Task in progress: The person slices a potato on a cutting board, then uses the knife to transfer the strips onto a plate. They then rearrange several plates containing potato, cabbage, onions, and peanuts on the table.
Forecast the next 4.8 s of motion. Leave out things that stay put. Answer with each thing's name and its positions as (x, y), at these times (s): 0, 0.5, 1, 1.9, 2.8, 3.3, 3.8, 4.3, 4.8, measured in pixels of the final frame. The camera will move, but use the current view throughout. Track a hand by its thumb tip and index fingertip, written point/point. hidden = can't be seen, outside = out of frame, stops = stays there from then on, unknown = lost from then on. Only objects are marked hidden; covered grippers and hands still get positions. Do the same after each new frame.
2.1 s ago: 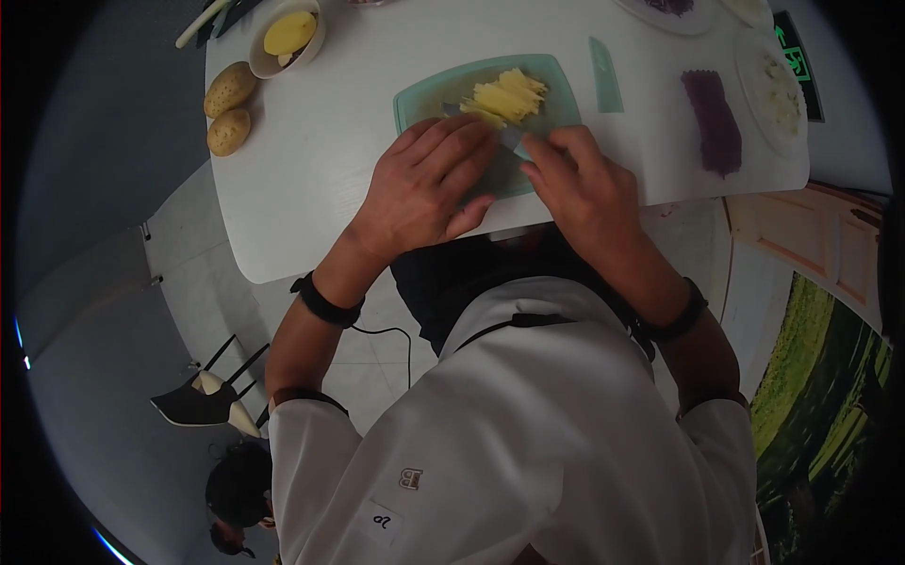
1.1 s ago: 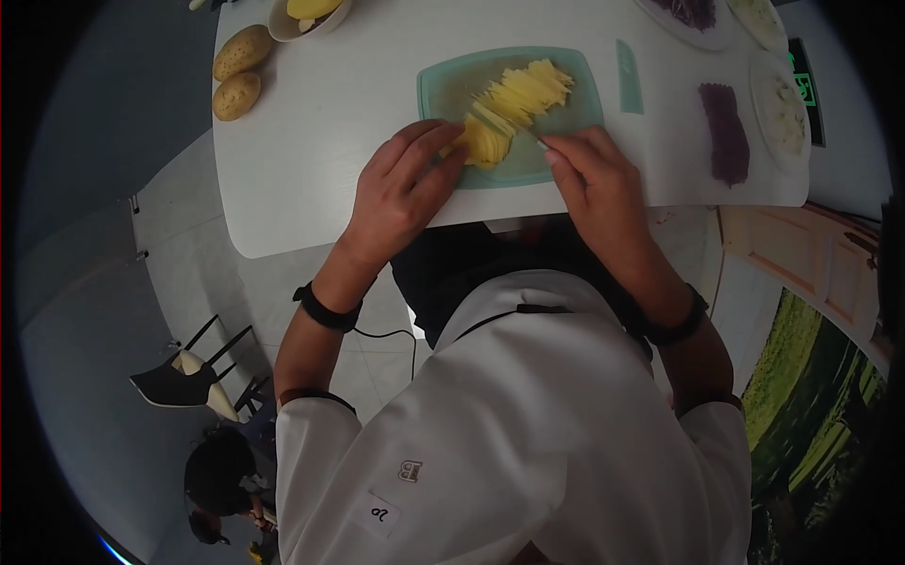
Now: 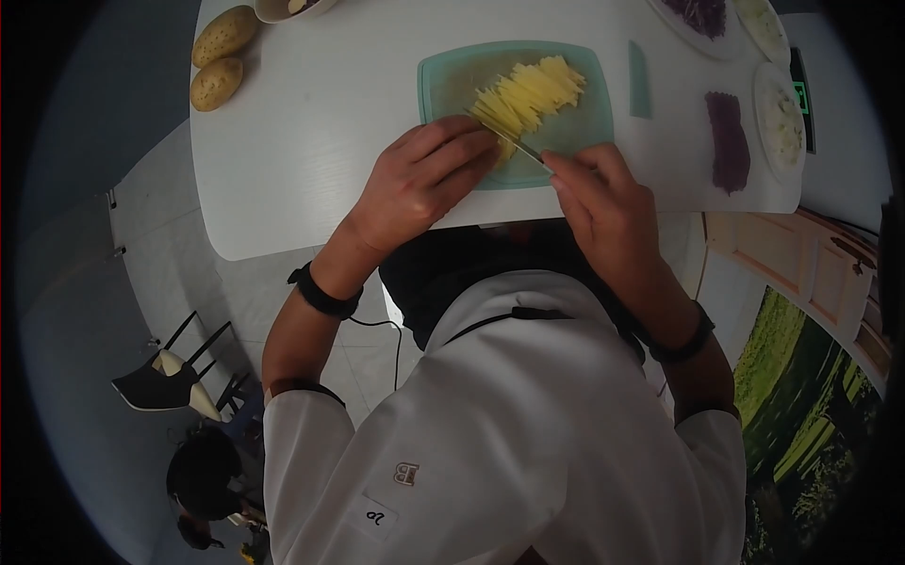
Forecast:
small knife with teal handle: (518, 144) (512, 143) (509, 122) (508, 144) (522, 146) (517, 151) (507, 141) (522, 118) (521, 151)
right hand: (553, 184)/(546, 158) (546, 182)/(541, 157) (543, 156)/(538, 136) (540, 178)/(538, 156) (549, 175)/(545, 151) (547, 185)/(542, 159) (533, 172)/(534, 153) (553, 149)/(548, 134) (546, 182)/(542, 158)

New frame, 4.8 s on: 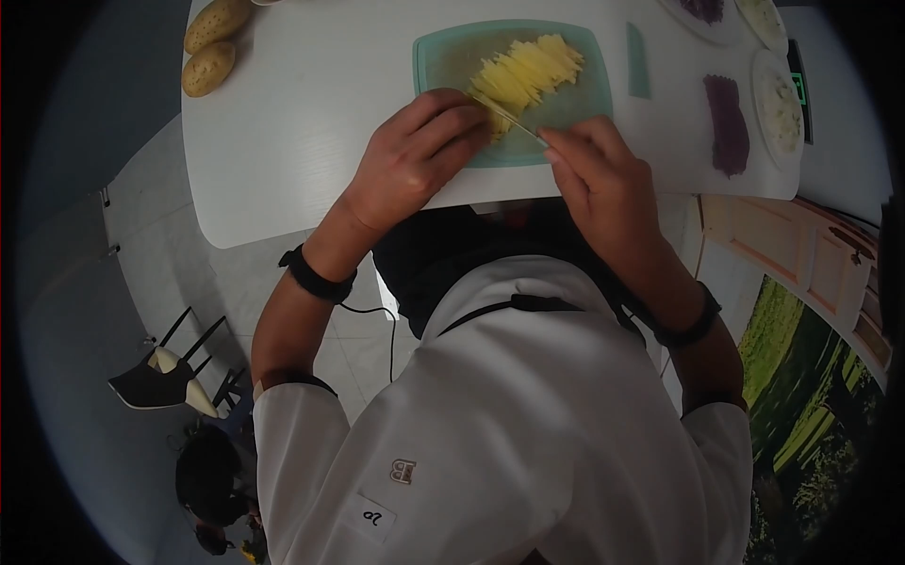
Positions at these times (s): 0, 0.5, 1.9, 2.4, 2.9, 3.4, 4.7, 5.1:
small knife with teal handle: (520, 127) (513, 126) (541, 91) (547, 94) (550, 118) (534, 109) (508, 121) (507, 122)
stack of peeled potato slices: (496, 121) (496, 124) (492, 100) (489, 104) (487, 108) (484, 113) (488, 122) (492, 123)
left hand: (462, 148)/(483, 128) (461, 147)/(485, 127) (485, 152)/(501, 136) (510, 166)/(531, 109) (529, 175)/(543, 95) (446, 154)/(469, 118) (462, 151)/(481, 132) (465, 151)/(483, 130)
right hand: (547, 159)/(542, 134) (550, 161)/(540, 136) (558, 122)/(567, 99) (562, 129)/(575, 102) (556, 150)/(568, 123) (565, 142)/(561, 118) (547, 162)/(539, 132) (543, 160)/(538, 133)

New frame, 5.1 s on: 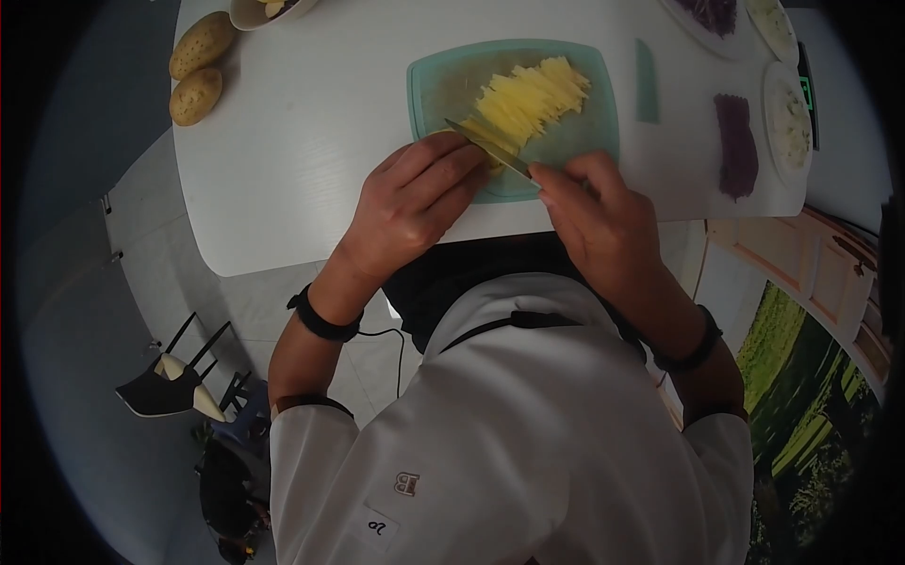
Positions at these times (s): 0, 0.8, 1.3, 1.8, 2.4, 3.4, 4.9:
small knife with teal handle: (505, 158) (501, 135) (510, 161) (499, 158) (514, 130) (543, 146) (496, 157)
left hand: (461, 187)/(480, 167) (461, 184)/(476, 169) (462, 182)/(475, 169) (463, 180)/(475, 167) (463, 179)/(474, 166) (520, 204)/(535, 124) (451, 190)/(474, 161)
right hand: (542, 198)/(537, 171) (536, 171)/(532, 149) (543, 196)/(536, 169) (531, 192)/(529, 167) (550, 161)/(548, 152) (555, 175)/(567, 151) (531, 195)/(529, 166)

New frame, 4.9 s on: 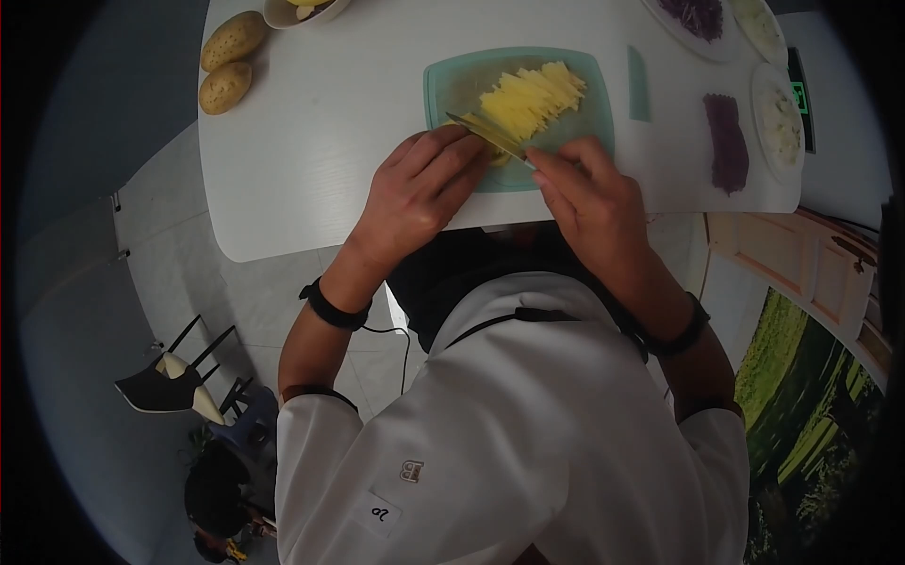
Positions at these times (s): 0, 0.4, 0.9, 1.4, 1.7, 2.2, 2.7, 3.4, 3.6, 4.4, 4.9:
left hand: (462, 179)/(484, 151) (463, 177)/(487, 152) (463, 177)/(485, 152) (443, 169)/(459, 141) (445, 170)/(465, 145) (454, 169)/(478, 143) (453, 161)/(471, 146) (458, 158)/(479, 136) (459, 158)/(478, 134) (459, 166)/(481, 147) (459, 166)/(475, 149)
right hand: (535, 183)/(533, 156) (534, 182)/(531, 156) (536, 170)/(534, 149) (537, 168)/(536, 149) (538, 167)/(535, 148) (539, 166)/(535, 147) (540, 164)/(537, 144) (538, 163)/(534, 144) (538, 163)/(534, 144) (536, 166)/(532, 145) (540, 171)/(536, 148)

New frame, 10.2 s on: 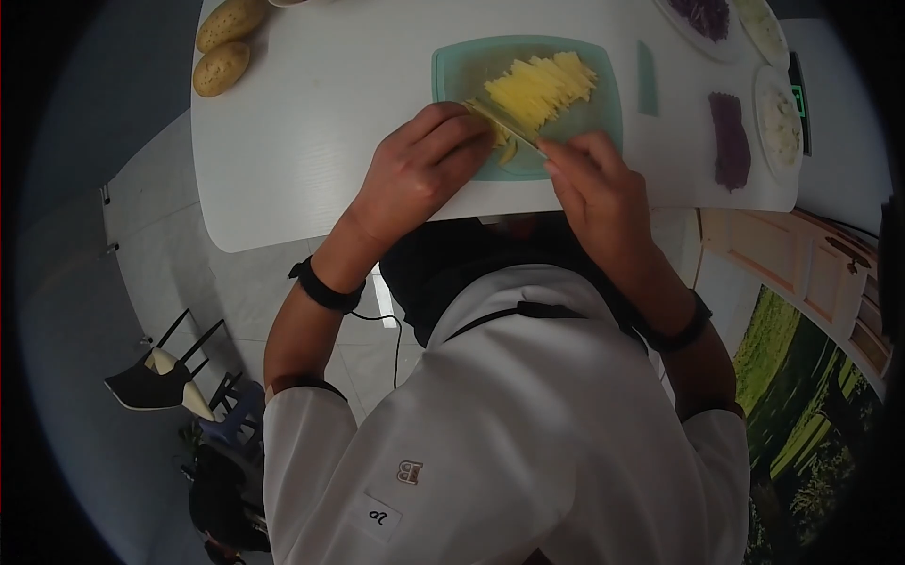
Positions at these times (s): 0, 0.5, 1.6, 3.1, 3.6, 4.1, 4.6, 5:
right hand: (546, 170)/(541, 144) (543, 169)/(537, 145) (545, 171)/(538, 146) (536, 169)/(533, 146) (533, 153)/(534, 134) (541, 166)/(537, 144) (526, 170)/(530, 153) (537, 154)/(538, 137)

